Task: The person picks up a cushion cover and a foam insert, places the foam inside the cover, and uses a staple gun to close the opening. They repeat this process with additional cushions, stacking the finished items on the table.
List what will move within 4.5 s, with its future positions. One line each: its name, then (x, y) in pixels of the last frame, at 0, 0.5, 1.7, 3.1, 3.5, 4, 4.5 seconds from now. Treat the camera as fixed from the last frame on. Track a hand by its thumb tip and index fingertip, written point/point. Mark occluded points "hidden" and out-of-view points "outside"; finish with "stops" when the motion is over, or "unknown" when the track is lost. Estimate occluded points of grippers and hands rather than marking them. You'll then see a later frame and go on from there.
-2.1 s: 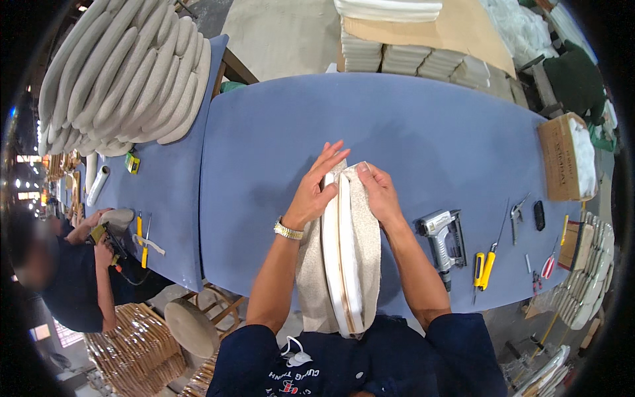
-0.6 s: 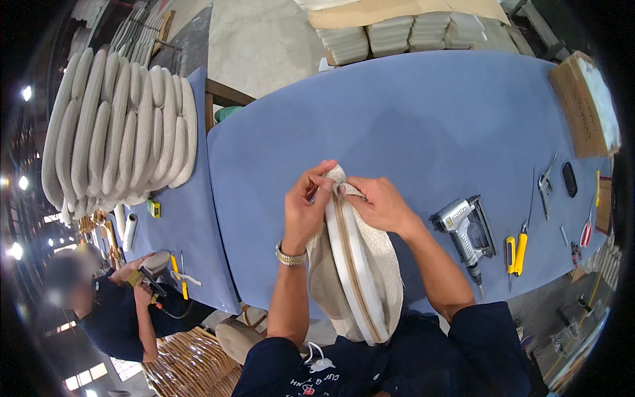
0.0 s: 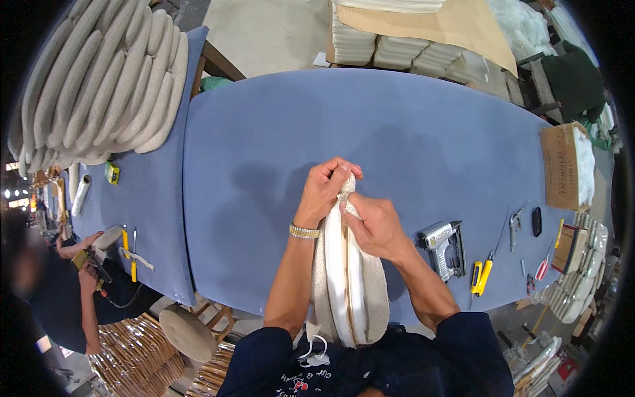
beige fabric-covered cushion: (347, 266) (331, 274) (327, 249) (326, 245) (319, 238) (328, 250) (322, 244)
silver pneumatic staple gun: (442, 248) (442, 248) (442, 248) (378, 228) (363, 216) (355, 211) (341, 194)
left hand: (346, 165)/(355, 175) (328, 202)/(345, 178) (306, 198)/(322, 205) (341, 219)/(336, 209) (337, 216)/(333, 206) (346, 154)/(356, 171) (329, 142)/(352, 132)
right hand: (341, 213)/(349, 210) (348, 202)/(338, 208) (327, 174)/(315, 173) (381, 242)/(369, 193) (374, 239)/(351, 184) (370, 240)/(344, 177) (360, 225)/(330, 166)

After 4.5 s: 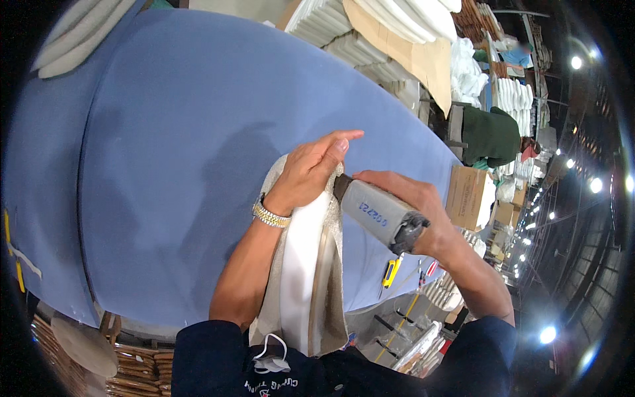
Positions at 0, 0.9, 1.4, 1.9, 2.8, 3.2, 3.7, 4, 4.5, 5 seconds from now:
beige fabric-covered cushion: (304, 253) (276, 261) (394, 368) (374, 378) (231, 342) (216, 338) (314, 379) (279, 283) (253, 301) (234, 275)
silver pneumatic staple gun: (379, 212) (377, 230) (363, 259) stops
left hand: (343, 143)/(353, 136) (321, 159)/(291, 136) (402, 377)/(419, 379) (378, 387)/outside outside (170, 390)/(143, 362) outside/(147, 324) (278, 302)/(247, 255) (240, 321)/(221, 289) (235, 338)/(202, 315)
right hand: (372, 240)/(359, 176) (360, 235)/(375, 204) (426, 262)/(432, 240) (468, 314)/(420, 324) (311, 237)/(285, 226) (339, 269)/(321, 268) (340, 375)/(337, 367) (252, 324)/(269, 305) (262, 287)/(270, 270) (258, 238)/(256, 228)

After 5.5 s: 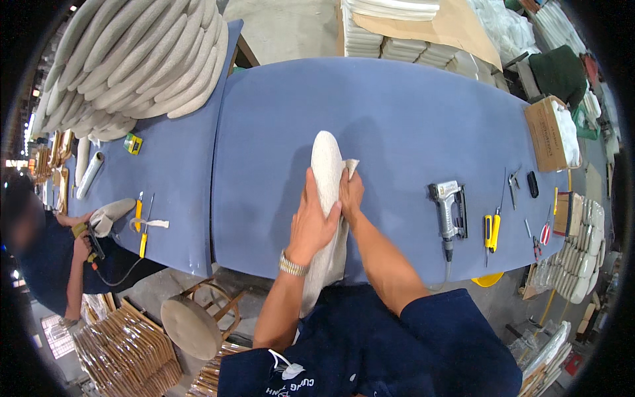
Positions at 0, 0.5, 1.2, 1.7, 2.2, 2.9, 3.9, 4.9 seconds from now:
beige fabric-covered cushion: (327, 213) (331, 206) (336, 203) (342, 201) (333, 218) (348, 230) (320, 272) (343, 255)
left hand: (338, 205)/(304, 172) (334, 254)/(302, 222) (335, 278)/(306, 251) (352, 242)/(324, 214) (333, 289)/(308, 272) (362, 283)/(336, 273) (315, 301)/(244, 300) (333, 342)/(301, 324)
right hand: (346, 168)/(345, 172) (351, 169)/(354, 168) (350, 189)/(347, 184) (358, 199)/(353, 195) (334, 211)/(335, 192) (338, 242)/(345, 210) (349, 228)/(303, 178) (391, 163)/(379, 159)

